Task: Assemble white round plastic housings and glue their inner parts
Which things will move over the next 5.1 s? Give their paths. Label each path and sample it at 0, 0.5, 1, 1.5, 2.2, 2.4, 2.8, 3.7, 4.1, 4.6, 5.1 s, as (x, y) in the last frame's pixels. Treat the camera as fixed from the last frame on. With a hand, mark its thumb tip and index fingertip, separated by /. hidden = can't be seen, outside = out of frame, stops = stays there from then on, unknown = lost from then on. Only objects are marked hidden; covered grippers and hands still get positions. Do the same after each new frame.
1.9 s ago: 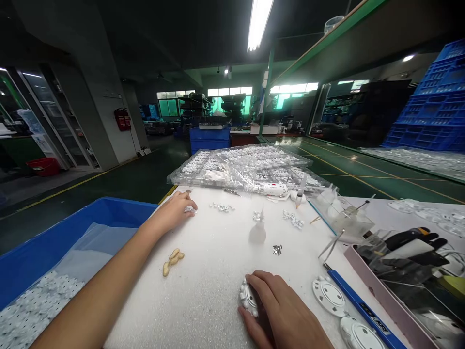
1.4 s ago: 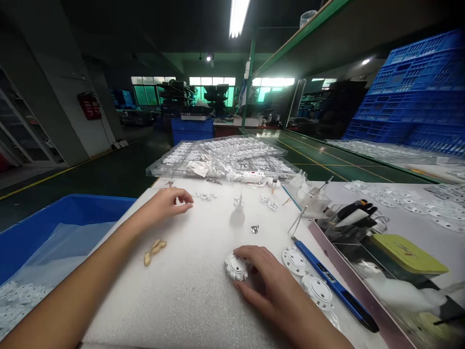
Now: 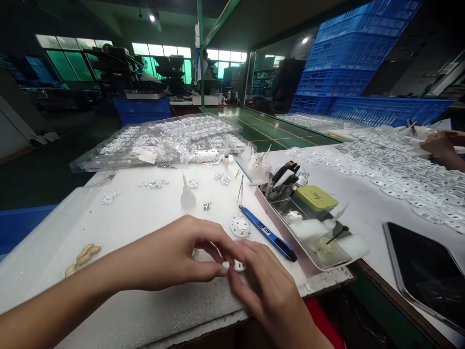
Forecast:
white round plastic housing: (234, 263) (231, 254) (229, 258) (231, 258) (164, 188) (167, 193) (201, 235) (214, 250) stops
translucent glue bottle: (187, 196) (187, 196) (187, 196) (187, 196) (189, 196) (189, 195) (258, 220) (275, 267) (273, 265) (272, 265) (290, 244)
small white plastic tab: (225, 265) (228, 258) (230, 252) hidden hidden hidden hidden hidden hidden hidden hidden
left hand: (222, 269)/(245, 265) (234, 252)/(238, 245) (232, 258)/(235, 251) (223, 263)/(229, 260) (167, 182)/(150, 179) (171, 188)/(159, 187) (205, 229)/(193, 226) (216, 242)/(205, 238) (216, 243)/(205, 239) (217, 243)/(206, 240) (215, 243)/(200, 237)
right hand: (238, 270)/(233, 250) (242, 258)/(236, 251) (242, 263)/(235, 264) (243, 262)/(242, 260) (190, 205)/(192, 194) (187, 201)/(186, 198) (248, 222)/(258, 203) (281, 258)/(283, 256) (279, 257)/(282, 255) (279, 255)/(280, 258) (279, 240)/(285, 226)

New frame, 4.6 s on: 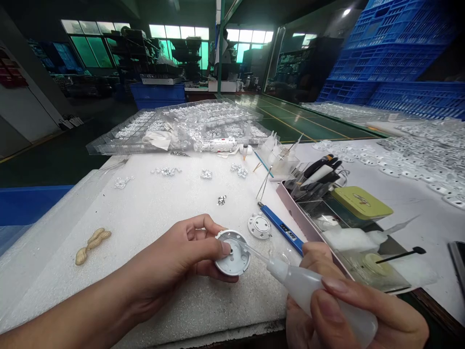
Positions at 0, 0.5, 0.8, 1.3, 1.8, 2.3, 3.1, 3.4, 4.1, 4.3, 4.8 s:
white round plastic housing: (232, 252) (232, 251) (229, 245) (242, 283) (258, 325) (250, 302) (250, 302) (252, 305) (251, 307) (250, 308) (261, 336)
translucent glue bottle: (321, 296) (341, 265) (248, 229) (241, 240) stops
thin black applicator tool: (401, 255) (401, 255) (401, 255) (401, 255) outside (339, 315) (350, 334) (318, 302) outside outside (412, 263)
left hand: (237, 247)/(223, 241) (234, 247)/(216, 236) (210, 249)/(211, 256) unknown
right hand: (328, 279)/(335, 287) (319, 255)/(330, 238) (241, 240)/(255, 230) (389, 269)/(429, 266) outside (355, 318)/(338, 314) (372, 333)/(355, 328) (329, 302)/(315, 298) outside outside (356, 318)/(369, 305)

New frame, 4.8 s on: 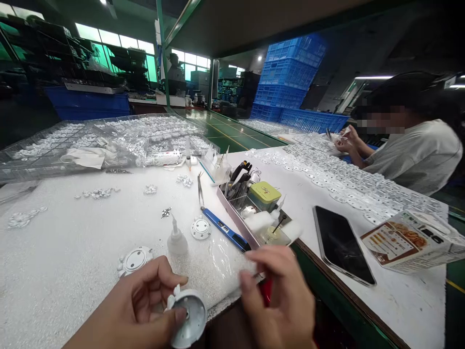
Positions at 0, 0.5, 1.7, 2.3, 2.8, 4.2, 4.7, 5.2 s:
white round plastic housing: (186, 317) (178, 305) (176, 273) (176, 274) (179, 272) (150, 249) (153, 247) (153, 245)
translucent glue bottle: (177, 245) (177, 245) (177, 245) (177, 245) (177, 245) (220, 223) (210, 249) (207, 248)
left hand: (196, 309)/(171, 298) (152, 302)/(155, 319) (117, 183)/(118, 188) (174, 265)/(181, 265) (175, 270)/(184, 269) (156, 240)/(154, 241) stops
right hand: (246, 270)/(250, 257) (183, 298)/(179, 280) (186, 274)/(178, 263) (189, 273)/(179, 263) (191, 273)/(182, 262) (214, 228)/(223, 210) (213, 239)/(228, 236) (209, 242)/(224, 239)

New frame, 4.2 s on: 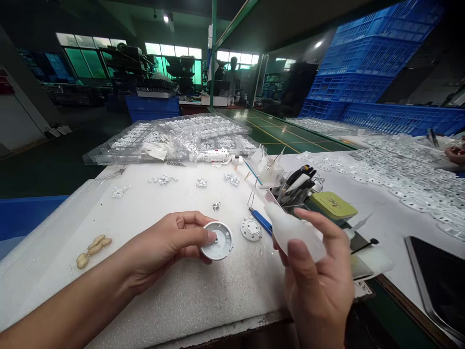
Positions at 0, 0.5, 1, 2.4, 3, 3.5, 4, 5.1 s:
white round plastic housing: (216, 240) (216, 239) (215, 237) hidden hidden (250, 319) (245, 317) (240, 298)
translucent glue bottle: (294, 233) (286, 258) (280, 257) (252, 263) (255, 255) stops
thin black applicator tool: (365, 245) (365, 245) (365, 245) (365, 245) (365, 245) (349, 246) (386, 250) (312, 303)
right hand: (287, 237)/(293, 219) (284, 248)/(309, 251) (279, 250)/(300, 252) (246, 265)/(255, 261) (361, 273)/(410, 271) (359, 250)/(353, 246) (383, 247)/(380, 246) (336, 312)/(316, 304)

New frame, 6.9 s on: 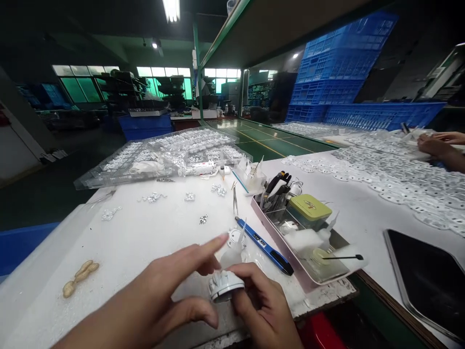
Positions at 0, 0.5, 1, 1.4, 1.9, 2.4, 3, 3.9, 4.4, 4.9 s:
white round plastic housing: (226, 285) (223, 297) (224, 294) (222, 296) (225, 289) (228, 277) (240, 274) (243, 284) (240, 292) (203, 225)
translucent glue bottle: (232, 256) (232, 256) (232, 256) (232, 256) (232, 256) (232, 256) (232, 256) (232, 256) (232, 256) (232, 268)
left hand: (221, 297)/(221, 243) (195, 198)/(190, 198) (188, 198)/(182, 200) (188, 202)/(184, 203) (194, 205)/(189, 208) (237, 264)/(232, 267) (244, 265)/(238, 268) (246, 292)/(232, 288) (232, 293)/(225, 291) (210, 226)/(192, 218)
right hand: (233, 286)/(221, 282) (236, 299)/(223, 290) (236, 297)/(224, 287) (234, 298)/(221, 288) (236, 291)/(227, 279) (242, 282)/(231, 268) (247, 280)/(238, 269) (251, 289)/(245, 280) (284, 304)/(310, 282) (246, 269)/(228, 258)

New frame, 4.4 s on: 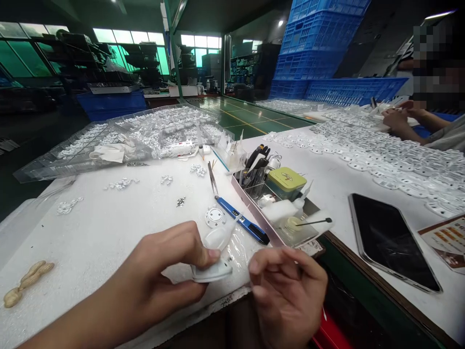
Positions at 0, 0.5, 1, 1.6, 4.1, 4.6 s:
white round plastic housing: (213, 268) (171, 205) (182, 221) (186, 224) hidden (209, 285)
translucent glue bottle: (219, 238) (208, 245) hidden (250, 241) (218, 252) hidden
thin black applicator tool: (314, 222) (314, 222) (314, 222) (314, 222) (314, 222) (383, 217)
left hand: (205, 270)/(195, 270) (178, 205)/(158, 199) (191, 210)/(176, 209) (194, 220)/(181, 215) unknown
right hand: (257, 273)/(283, 249) (224, 244)/(206, 236) unknown

